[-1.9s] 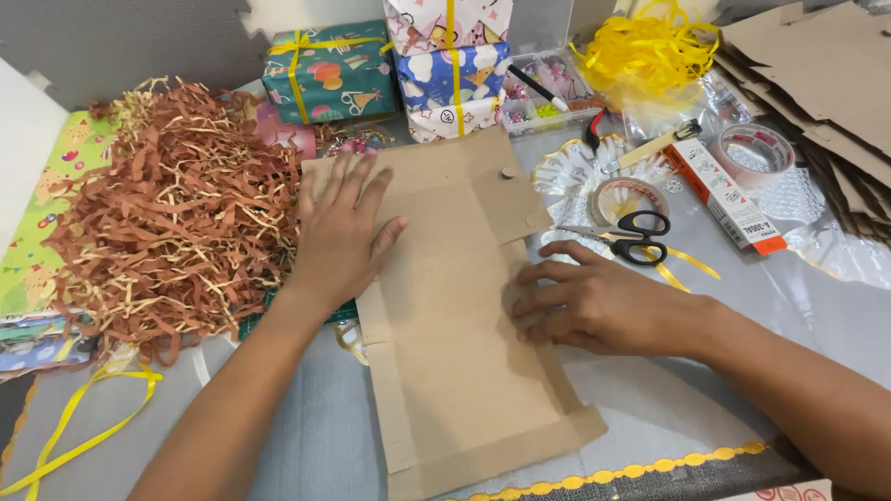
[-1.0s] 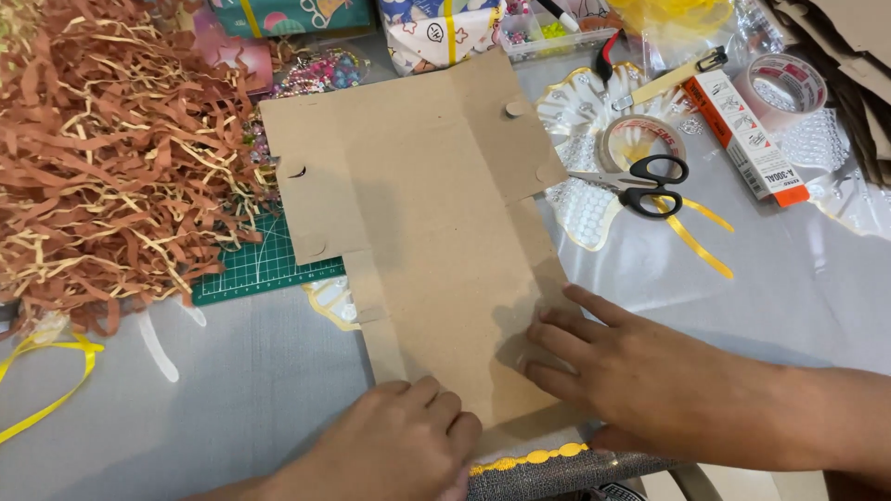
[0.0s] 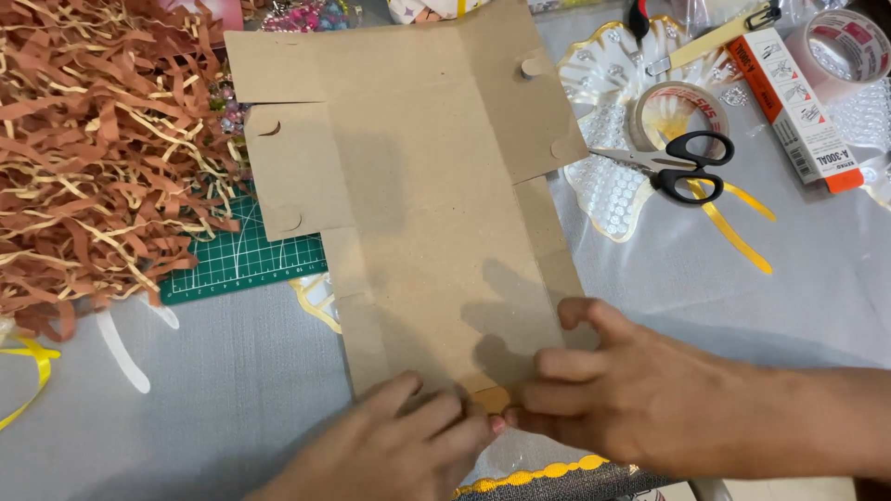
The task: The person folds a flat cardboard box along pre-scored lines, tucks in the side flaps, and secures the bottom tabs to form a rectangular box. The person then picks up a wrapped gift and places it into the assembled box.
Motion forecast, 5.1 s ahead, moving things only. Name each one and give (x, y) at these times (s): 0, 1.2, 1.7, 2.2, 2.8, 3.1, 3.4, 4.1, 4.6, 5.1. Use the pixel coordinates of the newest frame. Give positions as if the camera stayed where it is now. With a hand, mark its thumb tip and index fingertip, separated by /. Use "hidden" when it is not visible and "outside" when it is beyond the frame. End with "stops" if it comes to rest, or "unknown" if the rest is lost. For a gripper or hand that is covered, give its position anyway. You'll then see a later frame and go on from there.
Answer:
flat brown cardboard box blank: (432, 223) (438, 219) (434, 217) (437, 219) (467, 309) (471, 302) (468, 256) (463, 240) (458, 236) (456, 245)
left hand: (467, 450)/(495, 415) (218, 443)/(362, 405) (451, 471)/(454, 389) (402, 481)/(388, 396) (382, 490)/(398, 483) (404, 438)/(317, 303) (378, 303)/(344, 231) (470, 362)/(462, 267) (462, 400)/(449, 282) (391, 383)/(425, 303)
right hand: (552, 417)/(509, 408) (674, 390)/(602, 366) (563, 483)/(520, 374) (594, 435)/(568, 355) (692, 463)/(599, 429) (618, 365)/(608, 340) (573, 294)/(593, 203) (541, 419)/(471, 379) (593, 385)/(534, 343) (654, 372)/(575, 336)

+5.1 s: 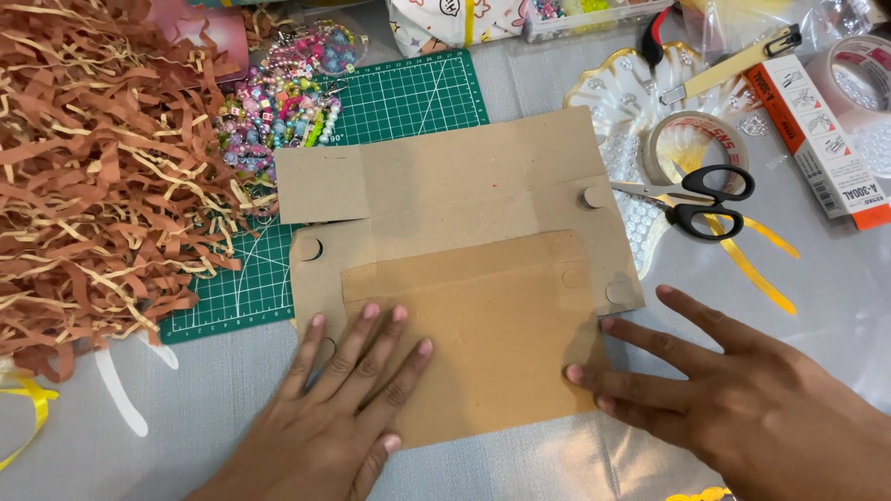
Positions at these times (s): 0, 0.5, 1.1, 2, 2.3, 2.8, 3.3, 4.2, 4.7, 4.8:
flat brown cardboard box blank: (459, 285) (450, 272) (456, 294) (466, 322) (479, 296) (475, 291) (467, 299) (466, 292) (463, 288) (461, 286)
left hand: (392, 431)/(427, 349) (406, 367)/(352, 250) (400, 500)/(411, 477) (370, 394)/(423, 338) (410, 411)/(411, 366) (401, 363)/(329, 252) (397, 369)/(406, 282) (500, 386)/(462, 208) (466, 427)/(454, 210) (450, 433)/(451, 213)
right hand: (667, 424)/(583, 386) (568, 352)/(578, 230) (607, 386)/(585, 247) (642, 404)/(556, 368) (616, 344)/(631, 327) (569, 322)/(596, 193) (560, 325)/(549, 278) (529, 389)/(519, 281) (533, 408)/(525, 286) (541, 405)/(540, 301)

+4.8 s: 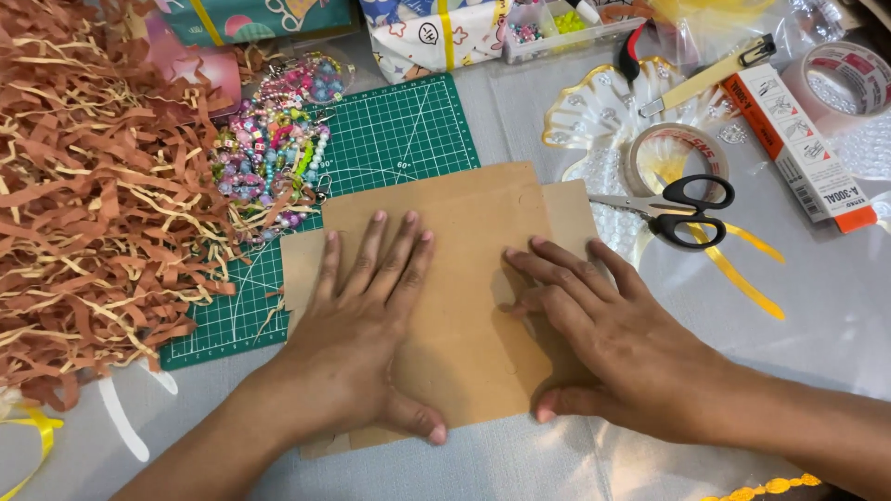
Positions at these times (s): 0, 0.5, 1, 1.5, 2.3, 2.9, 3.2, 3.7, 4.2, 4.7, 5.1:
flat brown cardboard box blank: (448, 303) (441, 305) (440, 319) (435, 322) (458, 379) (460, 334) (456, 336) (465, 354) (476, 361) stops
left hand: (446, 449)/(431, 233) (374, 472)/(413, 252) (391, 259)/(341, 168) (375, 242)/(329, 146) (357, 350)/(359, 296) (294, 234)/(277, 163) (230, 223)/(241, 155) (296, 283)/(328, 259) (420, 290)/(413, 223) (417, 296)/(403, 224) (412, 317)/(370, 234)
right hand: (531, 419)/(525, 316) (567, 408)/(527, 310) (572, 414)/(516, 300) (540, 425)/(504, 313) (622, 336)/(540, 355) (453, 196)/(451, 119) (484, 189)/(479, 124) (518, 243)/(485, 212) (425, 261)/(408, 231) (475, 268)/(489, 187) (515, 260)/(538, 175)

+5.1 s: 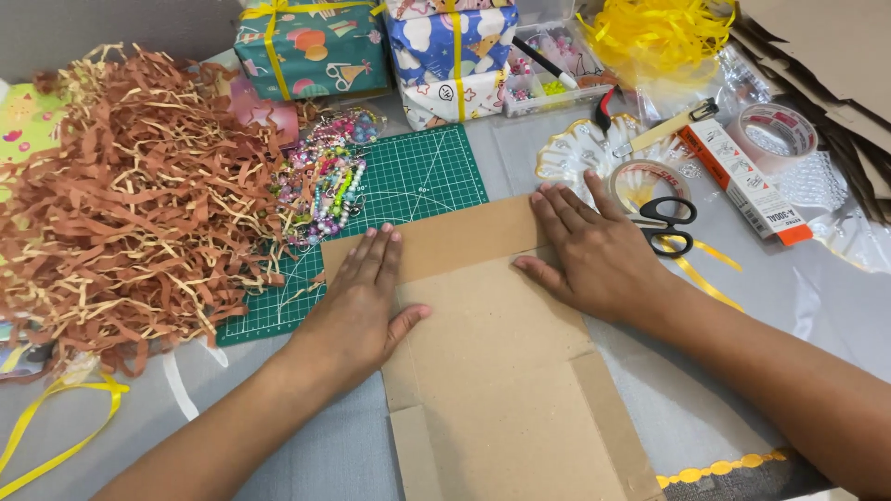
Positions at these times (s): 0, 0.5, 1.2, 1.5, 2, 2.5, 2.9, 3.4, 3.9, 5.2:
flat brown cardboard box blank: (487, 348) (496, 345) (497, 343) (497, 343) (486, 343) (428, 340) (405, 326) (424, 318) (446, 316) (451, 295)
left hand: (428, 307)/(395, 241) (404, 306)/(354, 245) (361, 288)/(340, 270) (376, 280)/(334, 250) (349, 267)/(348, 262) (187, 338)/(169, 373) (239, 474)/(103, 390) outside/(265, 439) (309, 472)/(334, 438) (407, 493)/(386, 398)
right hand: (514, 262)/(532, 195) (532, 256)/(532, 195) (536, 252)/(524, 206) (544, 252)/(524, 198) (509, 466)/(470, 434) (548, 498)/(520, 485) (639, 268)/(587, 275) (493, 482)/(454, 407) (475, 423)/(453, 403) (436, 407)/(455, 360)

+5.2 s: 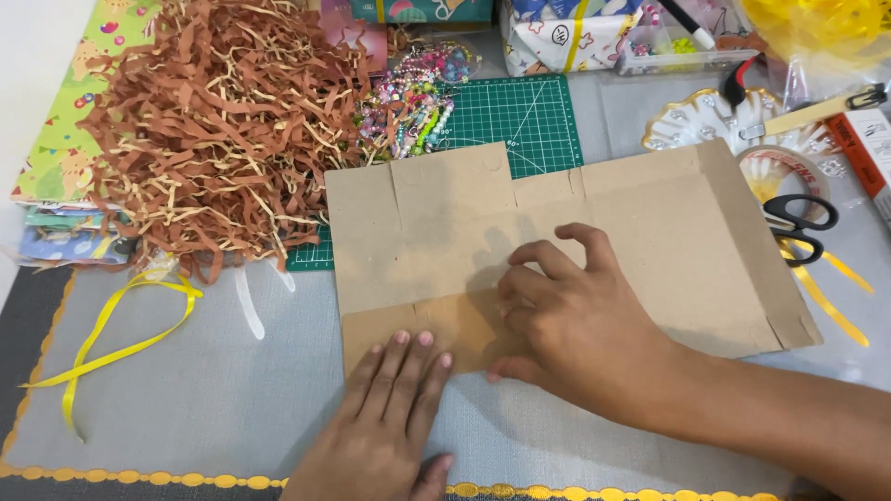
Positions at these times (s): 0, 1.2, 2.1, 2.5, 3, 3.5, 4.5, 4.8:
flat brown cardboard box blank: (529, 264) (533, 270) (532, 255) (525, 253) (516, 249) (503, 247) (487, 247) (487, 244)
left hand: (454, 452)/(448, 357) (472, 394)/(453, 370) (534, 378)/(574, 349) (537, 370)/(569, 349) (522, 375)/(537, 349) (534, 352)/(519, 342) (589, 417)/(621, 350) (553, 366)/(604, 350)
right hand: (494, 375)/(521, 331) (605, 355)/(579, 303) (578, 355)/(596, 315) (602, 335)/(611, 309) (710, 387)/(673, 326) (668, 331)/(661, 336) (647, 343)/(632, 299) (683, 337)/(662, 285)

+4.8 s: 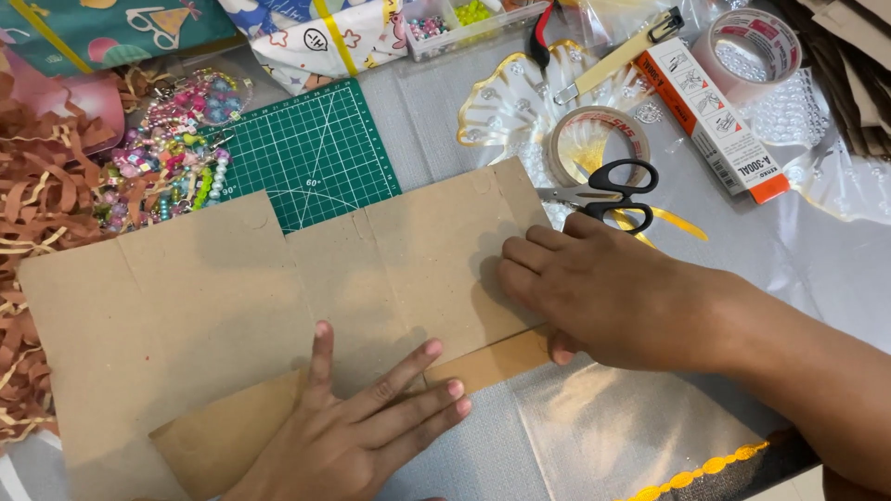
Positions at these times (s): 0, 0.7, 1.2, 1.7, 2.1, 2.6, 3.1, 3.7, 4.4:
flat brown cardboard box blank: (313, 320) (319, 335) (325, 347) (376, 368) (340, 365) (394, 394) (384, 311) (356, 325) (369, 288)
left hand: (418, 442)/(467, 405) (440, 453)/(474, 403) (398, 445)/(404, 444) outside/(385, 483) (63, 489)/(3, 328) (109, 378)/(145, 378) (11, 354)/(70, 279) outside outside/(369, 482)
right hand: (556, 340)/(522, 293) (611, 230)/(503, 244) (560, 280)/(541, 296) (629, 459)/(577, 390) (472, 343)/(452, 279) (546, 420)/(528, 377) (492, 375)/(477, 318) outside/(480, 482) (488, 458)/(513, 391)

